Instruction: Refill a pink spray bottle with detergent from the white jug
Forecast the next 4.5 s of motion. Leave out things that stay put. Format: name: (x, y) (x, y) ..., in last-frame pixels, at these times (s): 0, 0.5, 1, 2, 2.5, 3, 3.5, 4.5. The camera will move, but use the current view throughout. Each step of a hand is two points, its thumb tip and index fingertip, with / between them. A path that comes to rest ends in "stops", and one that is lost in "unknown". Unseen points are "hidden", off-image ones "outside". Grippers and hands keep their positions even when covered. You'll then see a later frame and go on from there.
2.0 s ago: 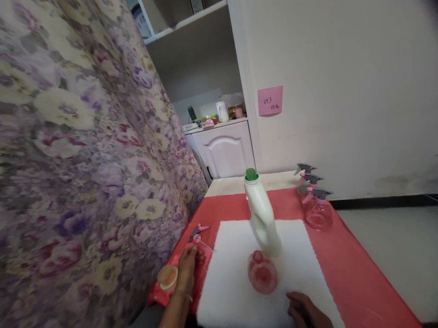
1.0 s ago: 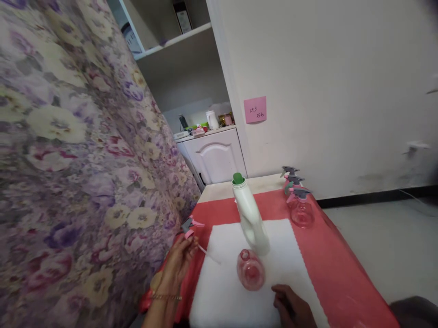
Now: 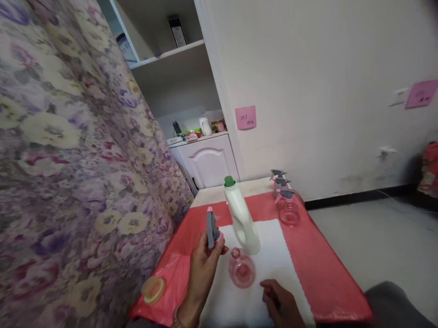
grey and pink trigger spray head: (212, 229) (229, 246) (231, 245) (221, 243) (215, 240) (215, 239) (214, 239) (223, 234)
left hand: (222, 240)/(220, 235) (239, 254)/(236, 247) (241, 255)/(237, 248) (230, 255)/(227, 243) (223, 252)/(221, 241) (224, 247)/(223, 239) (222, 250)/(223, 240) (220, 253)/(231, 245)
right hand: (265, 294)/(260, 289) (263, 293)/(260, 289) (260, 288)/(256, 273) (239, 286)/(243, 250) (239, 289)/(242, 248) (241, 283)/(244, 245) (241, 284)/(245, 247) unknown

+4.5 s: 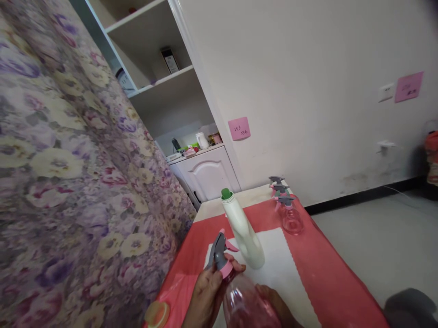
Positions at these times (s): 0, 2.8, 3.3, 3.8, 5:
grey and pink trigger spray head: (220, 251) (214, 256) (200, 255) (208, 254) (207, 260)
clear pink spray bottle body: hidden (242, 298) (242, 292) (241, 287) (241, 293)
left hand: (217, 273)/(229, 262) (221, 268)/(229, 272) (211, 261)/(215, 261) (217, 262)/(222, 259) (215, 270)/(220, 265)

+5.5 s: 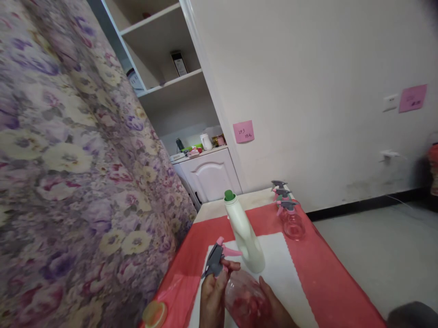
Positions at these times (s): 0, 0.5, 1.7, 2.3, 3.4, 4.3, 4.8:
grey and pink trigger spray head: (216, 259) hidden (218, 261) (226, 259) (241, 263) (249, 261) (253, 259)
clear pink spray bottle body: (244, 298) (241, 295) hidden (250, 303) (253, 293) (259, 289) (262, 287)
right hand: (257, 273)/(234, 278) (252, 281)/(236, 288) unknown

